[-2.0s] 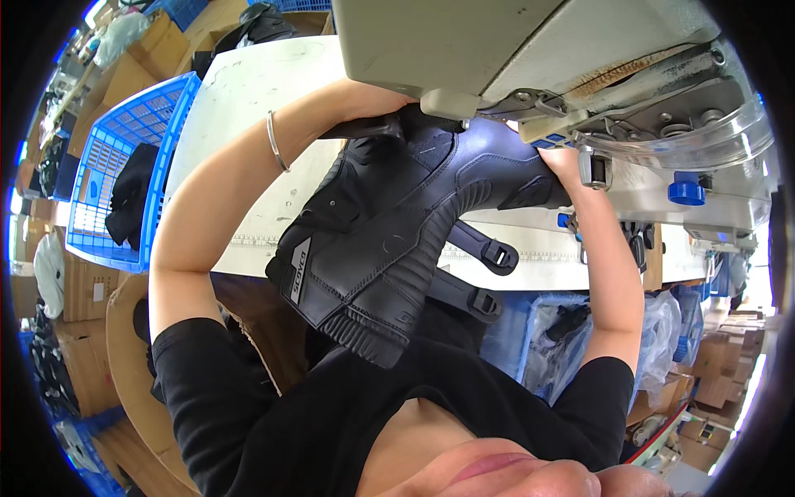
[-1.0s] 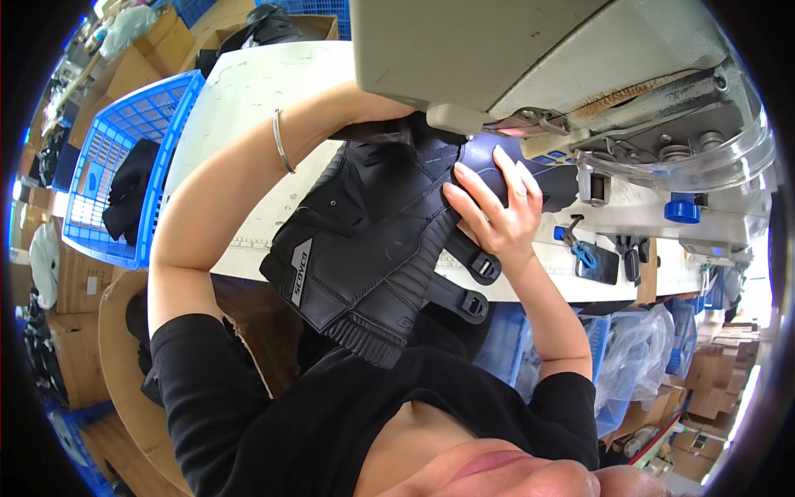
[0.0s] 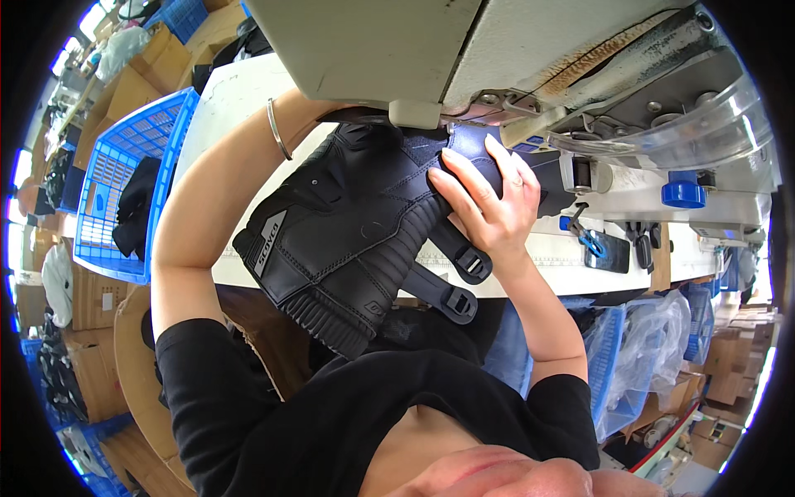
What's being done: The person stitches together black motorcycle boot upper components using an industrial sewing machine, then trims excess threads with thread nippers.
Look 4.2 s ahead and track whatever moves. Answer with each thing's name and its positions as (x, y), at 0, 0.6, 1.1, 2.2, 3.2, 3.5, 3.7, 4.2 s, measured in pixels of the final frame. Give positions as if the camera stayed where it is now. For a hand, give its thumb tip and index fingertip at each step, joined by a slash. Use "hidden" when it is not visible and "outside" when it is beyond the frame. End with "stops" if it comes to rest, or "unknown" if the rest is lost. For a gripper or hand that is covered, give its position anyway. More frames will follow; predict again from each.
black motorcycle boot upper: (379, 217) (381, 214) (382, 214) (390, 211) (403, 214) (412, 211) (415, 210) (434, 213)
left hand: (420, 80)/(423, 71) (416, 76)/(420, 71) (416, 76)/(419, 72) (414, 77)/(417, 76) (423, 80)/(426, 80) (428, 82)/(432, 84) (432, 83)/(435, 84) (428, 104)/(431, 106)
right hand: (445, 194)/(439, 172) (447, 194)/(438, 172) (447, 189)/(440, 169) (469, 194)/(447, 163) (489, 190)/(453, 159) (484, 183)/(452, 151) (464, 184)/(465, 146) (493, 193)/(474, 159)

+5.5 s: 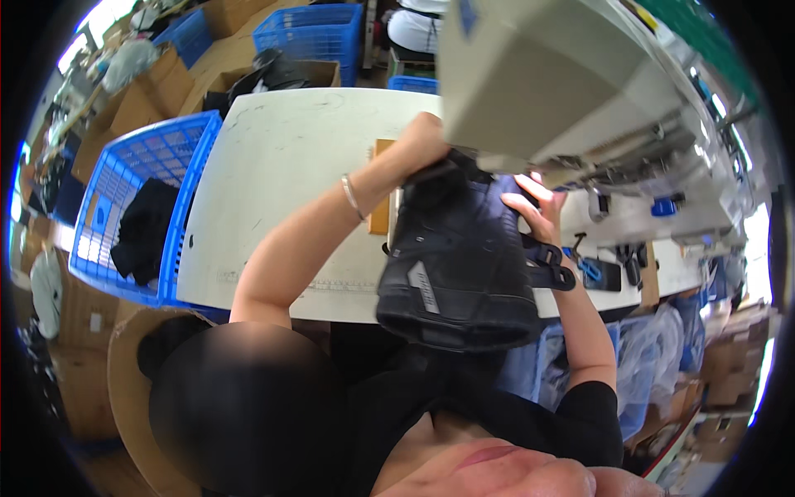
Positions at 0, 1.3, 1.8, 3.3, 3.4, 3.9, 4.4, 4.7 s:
black motorcycle boot upper: (462, 236) (474, 249) (517, 217) stops
left hand: (462, 138)/(455, 142) (456, 154)/(454, 148) (463, 167)/(460, 168) (458, 173)/(461, 170) stops
right hand: (501, 222)/(502, 196) (524, 211)/(529, 185) (597, 225)/(588, 202) (742, 218)/(736, 211) (741, 220)/(737, 213) (740, 230)/(738, 224) (740, 215)/(734, 210) (743, 235)/(740, 228)

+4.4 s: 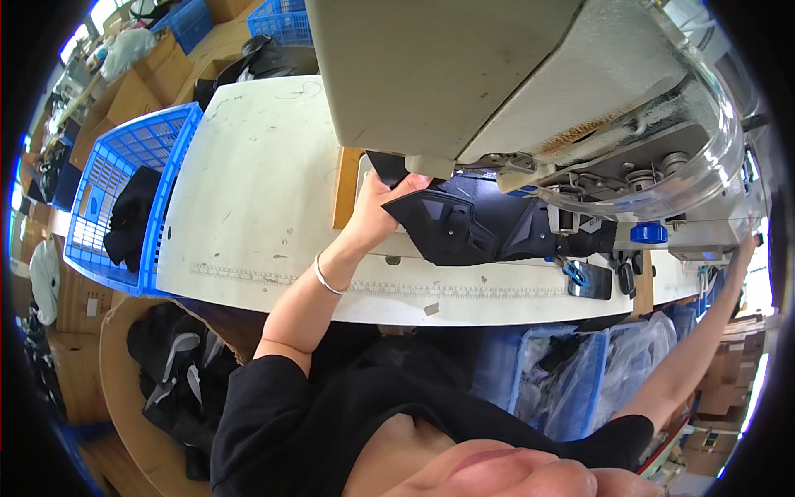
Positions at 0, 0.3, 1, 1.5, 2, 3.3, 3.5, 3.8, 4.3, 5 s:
black motorcycle boot upper: (484, 220) (484, 219) (484, 219) (484, 222) (485, 221) (452, 200) stops
left hand: (422, 170)/(427, 165) (425, 170)/(431, 165) (424, 168)/(425, 176) (417, 167)/(420, 175) (420, 167)/(427, 163) (431, 220)/(444, 194) (436, 222)/(442, 195) (431, 218)/(441, 193) (432, 217)/(438, 192) (427, 208)/(436, 190)
right hand: (745, 229)/(740, 222) (747, 251)/(745, 242) (738, 250)/(736, 240) (746, 235)/(741, 229) (739, 248)/(732, 240) (493, 193)/(498, 181) (503, 191)/(506, 180) (502, 195)/(505, 179) (494, 191)/(502, 176) (484, 195)/(501, 189)

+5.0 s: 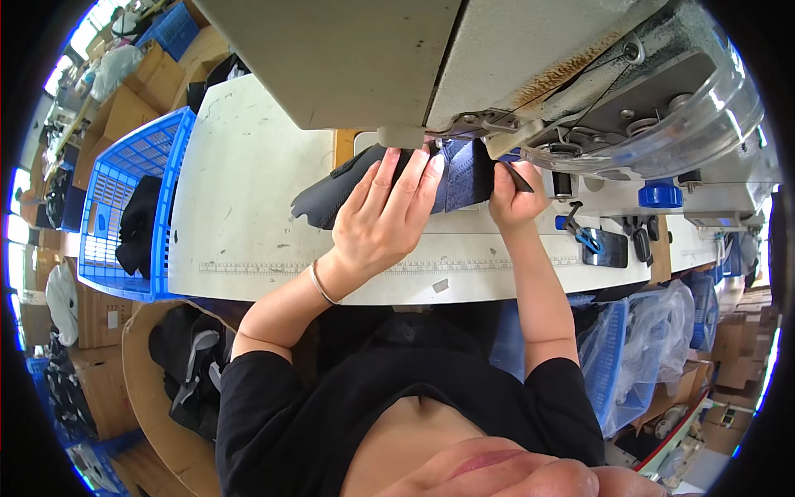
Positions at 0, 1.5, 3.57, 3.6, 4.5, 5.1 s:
black motorcycle boot upper: (447, 171) (445, 168) (266, 150) (261, 166) (312, 231) (331, 234)
left hand: (423, 183)/(429, 163) (416, 170)/(423, 159) (298, 168)/(297, 161) (292, 190)/(284, 178) (338, 301)/(321, 257) (353, 307)/(340, 267)
right hand: (483, 164)/(502, 157) (476, 163)/(499, 154) (494, 177)/(477, 182) (470, 202)/(453, 208) (390, 270)/(370, 259) (386, 280)/(383, 282)

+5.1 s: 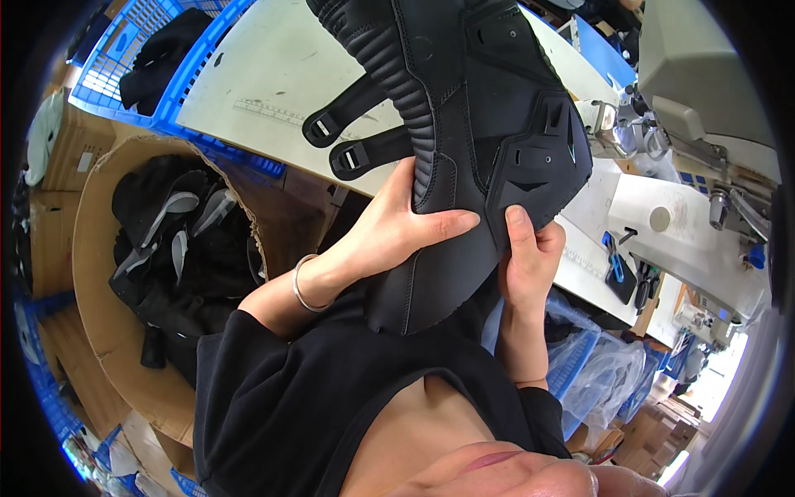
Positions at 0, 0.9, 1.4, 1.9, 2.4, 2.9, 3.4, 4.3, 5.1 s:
black motorcycle boot upper: (472, 130) (449, 202) (454, 237) (457, 232) (449, 241) (442, 243) (390, 224) (392, 233) (389, 232)
blue-handled thread nippers: (616, 265) (616, 263) (614, 259) (581, 280) (486, 277) (480, 275) (425, 274) (422, 254) (423, 260)
left hand: (475, 219)/(447, 170) (433, 253)/(422, 219) (441, 287)/(430, 255) (439, 285)/(431, 252) (436, 293)/(431, 263) (317, 297)/(346, 261) (353, 264)/(371, 256) (371, 252)/(374, 240) (376, 255)/(378, 246)
right hand: (510, 208)/(497, 208) (613, 261)/(621, 255) (614, 262)/(620, 254) (569, 284)/(577, 260) (482, 292)/(479, 263) (465, 287)/(463, 267) (409, 271)/(405, 253) (434, 271)/(421, 233) (440, 268)/(434, 245)

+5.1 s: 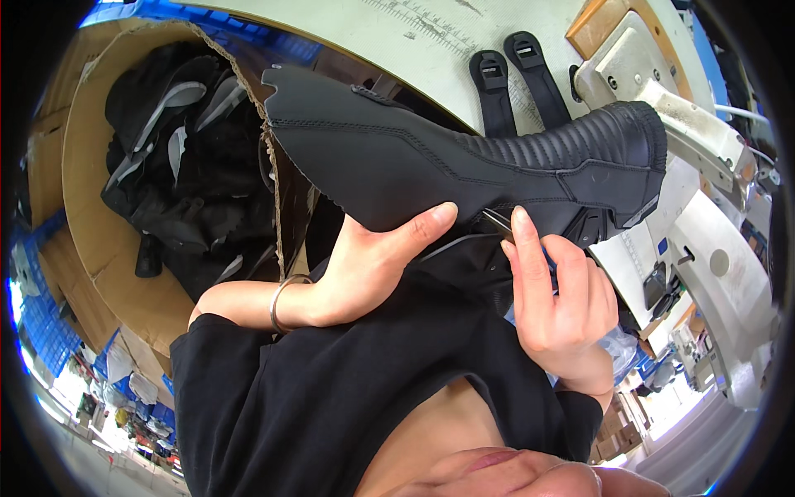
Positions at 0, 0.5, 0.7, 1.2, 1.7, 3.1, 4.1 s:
black motorcycle boot upper: (472, 176) (474, 174) (470, 173) (475, 175) (478, 178) (478, 178) (489, 185)
blue-handled thread nippers: (507, 227) (511, 220) (513, 221) (514, 222) (515, 228) (506, 227) (521, 236)
left hand: (448, 207)/(450, 189) (446, 207)/(450, 192) (447, 206)/(452, 191) (448, 205)/(451, 196) (453, 209)/(455, 192) (450, 211)/(452, 198) (459, 214)/(458, 203)
right hand: (523, 241)/(529, 214) (513, 231)/(525, 204) (503, 232)/(520, 199) (506, 234)/(522, 205) (518, 246)/(527, 211) (526, 235)/(517, 215) (520, 250)/(537, 220)

